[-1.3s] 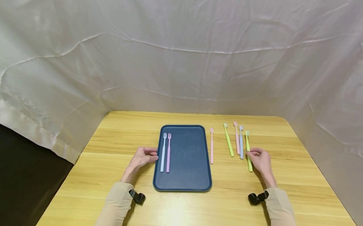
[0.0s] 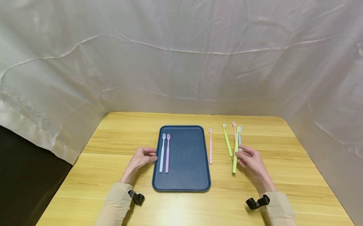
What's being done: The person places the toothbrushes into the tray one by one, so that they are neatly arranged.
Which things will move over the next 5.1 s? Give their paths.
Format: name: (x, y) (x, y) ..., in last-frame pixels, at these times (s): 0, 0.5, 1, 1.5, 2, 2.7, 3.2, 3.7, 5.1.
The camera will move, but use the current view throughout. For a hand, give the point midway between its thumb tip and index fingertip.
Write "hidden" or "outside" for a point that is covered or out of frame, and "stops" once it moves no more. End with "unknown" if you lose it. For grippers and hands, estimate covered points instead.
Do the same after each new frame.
lime green toothbrush: (236, 150) (225, 151) (214, 151) (204, 151) (196, 152) (186, 152) (181, 153) (179, 153) (174, 153)
right hand: (236, 149) (227, 151) (215, 152) (204, 151) (195, 152) (185, 152) (181, 152) (179, 153) (174, 152)

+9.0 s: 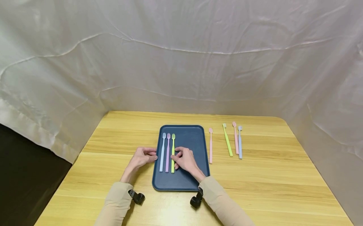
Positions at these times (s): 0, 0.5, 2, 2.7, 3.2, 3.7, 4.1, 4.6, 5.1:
right hand: (174, 152) (175, 152) (215, 151) (237, 148) (241, 147) (241, 147) (242, 147) (242, 150) (241, 152)

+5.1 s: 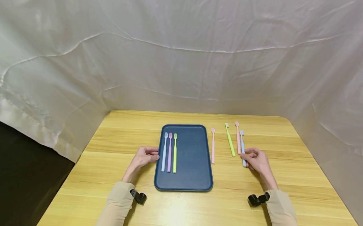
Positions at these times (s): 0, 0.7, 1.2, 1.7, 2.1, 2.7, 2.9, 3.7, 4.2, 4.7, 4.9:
light blue toothbrush: (243, 149) (244, 150) (244, 150) (245, 151) (245, 151) (246, 150) (246, 150) (245, 148) (241, 148) (233, 148) (230, 149)
right hand: (244, 152) (245, 151) (245, 151) (245, 152) (245, 152) (246, 151) (247, 151) (246, 149) (241, 150) (234, 151) (230, 151)

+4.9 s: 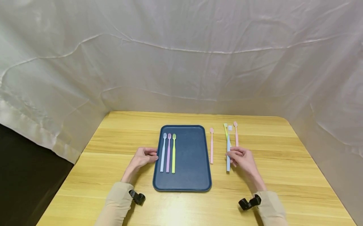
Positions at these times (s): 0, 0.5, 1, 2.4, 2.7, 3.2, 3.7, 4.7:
light blue toothbrush: (229, 149) (220, 149) (211, 148) (192, 147) (190, 147) (186, 151) (183, 153) (181, 154)
right hand: (229, 151) (221, 152) (211, 151) (192, 148) (190, 148) (186, 151) (184, 153) (181, 154)

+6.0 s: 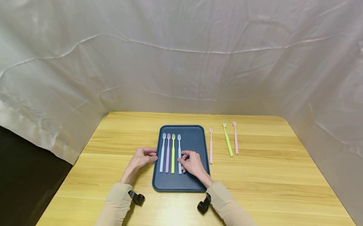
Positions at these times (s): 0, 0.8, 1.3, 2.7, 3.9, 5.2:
right hand: (180, 155) (179, 155) (179, 155) (179, 155) (185, 154) (227, 147)

